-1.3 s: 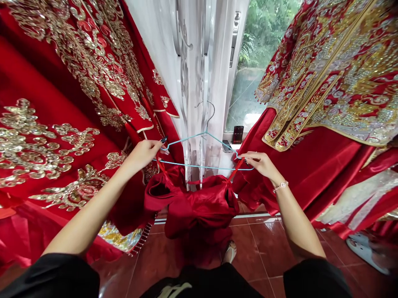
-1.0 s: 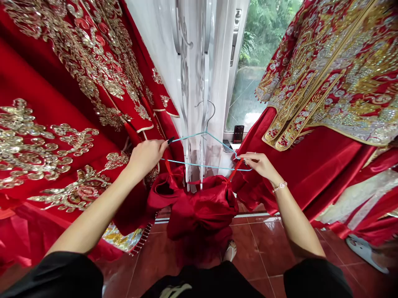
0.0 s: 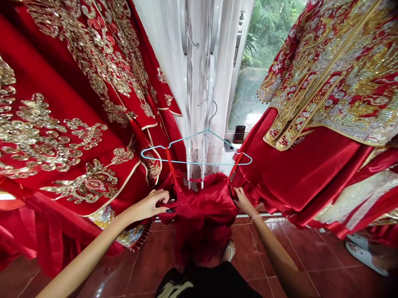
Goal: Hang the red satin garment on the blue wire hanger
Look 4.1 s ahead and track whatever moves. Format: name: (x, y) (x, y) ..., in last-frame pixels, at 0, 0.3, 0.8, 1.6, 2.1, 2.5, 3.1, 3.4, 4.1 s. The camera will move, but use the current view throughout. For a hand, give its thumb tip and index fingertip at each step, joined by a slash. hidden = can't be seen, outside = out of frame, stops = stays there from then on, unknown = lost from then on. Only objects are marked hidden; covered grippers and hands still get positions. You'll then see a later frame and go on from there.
red satin dress: (201, 215) (203, 215) (201, 218) (203, 208) (203, 207) (204, 208) (209, 207) stops
left hand: (169, 206)/(164, 206) (164, 202)/(155, 206) (158, 186)/(161, 187) (151, 156)/(152, 156) (153, 153)/(154, 152) (172, 146)/(176, 147) (171, 143)/(176, 144) (171, 143)/(176, 145) (174, 147)/(179, 145)
right hand: (233, 201)/(229, 190) (244, 196)/(241, 192) (249, 195)/(246, 187) (246, 164)/(268, 145) (253, 166)/(276, 143) unknown

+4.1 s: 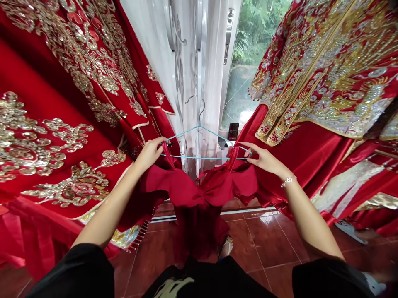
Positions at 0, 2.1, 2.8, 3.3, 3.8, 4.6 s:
red satin dress: (201, 204) (197, 197) (195, 203) (198, 197) (201, 196) (202, 192)
right hand: (244, 159)/(239, 143) (243, 160)/(237, 155) (242, 150)/(235, 147) (240, 147)/(233, 145) (239, 152)/(231, 150) (243, 142)/(240, 130)

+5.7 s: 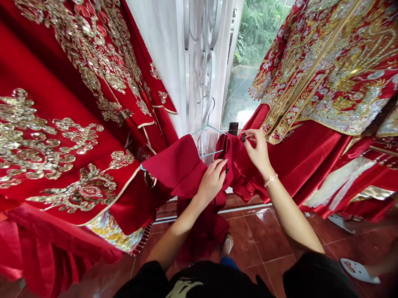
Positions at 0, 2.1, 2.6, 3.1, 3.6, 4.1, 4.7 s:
red satin dress: (199, 189) (200, 194) (200, 194) (205, 192) (197, 197) (200, 200) (202, 200)

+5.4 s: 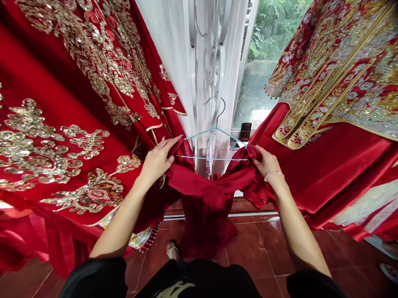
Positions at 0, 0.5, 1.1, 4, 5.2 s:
red satin dress: (209, 204) (210, 204) (210, 204) (218, 229) (220, 232)
left hand: (171, 155)/(180, 136) (167, 155)/(180, 136) (174, 156)/(179, 137) (174, 248)/(180, 250) unknown
right hand: (253, 159)/(250, 146) (257, 160)/(251, 147) (256, 160)/(252, 150) (251, 197)/(254, 196) (251, 213)/(254, 208)

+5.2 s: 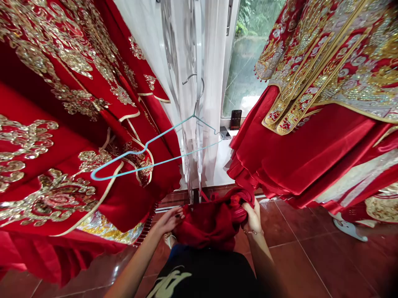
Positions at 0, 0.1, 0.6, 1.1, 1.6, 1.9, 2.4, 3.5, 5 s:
red satin dress: (213, 220) (214, 219) (201, 223) (209, 223) (205, 222) (206, 222) (209, 210) (193, 211) (198, 207)
blue wire hanger: (183, 139) (183, 139) (183, 139) (183, 139) (183, 139) (183, 139) (183, 139) (201, 139) (200, 136)
right hand: (241, 201)/(244, 196) (243, 200)/(246, 195) (229, 204)/(228, 197) (232, 202)/(231, 196) (233, 216)/(224, 212) (228, 200)/(224, 190) (253, 147)/(253, 138) (246, 144)/(241, 143) (244, 171)/(238, 164)

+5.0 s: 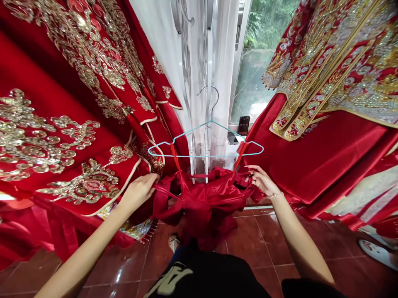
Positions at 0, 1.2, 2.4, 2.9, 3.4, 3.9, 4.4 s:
red satin dress: (204, 207) (209, 203) (205, 200) (203, 197) (203, 189) (207, 187) (209, 185)
left hand: (157, 185)/(161, 184) (172, 140)/(172, 142) (150, 176)/(153, 182) (144, 159)/(142, 157) (174, 100)/(178, 101) (236, 161)/(237, 153) unknown
right hand: (250, 175)/(245, 169) (262, 159)/(275, 128) (267, 154)/(265, 140) (255, 144)/(248, 141) (262, 142)/(259, 146) (260, 150)/(254, 154) (223, 120)/(215, 113)

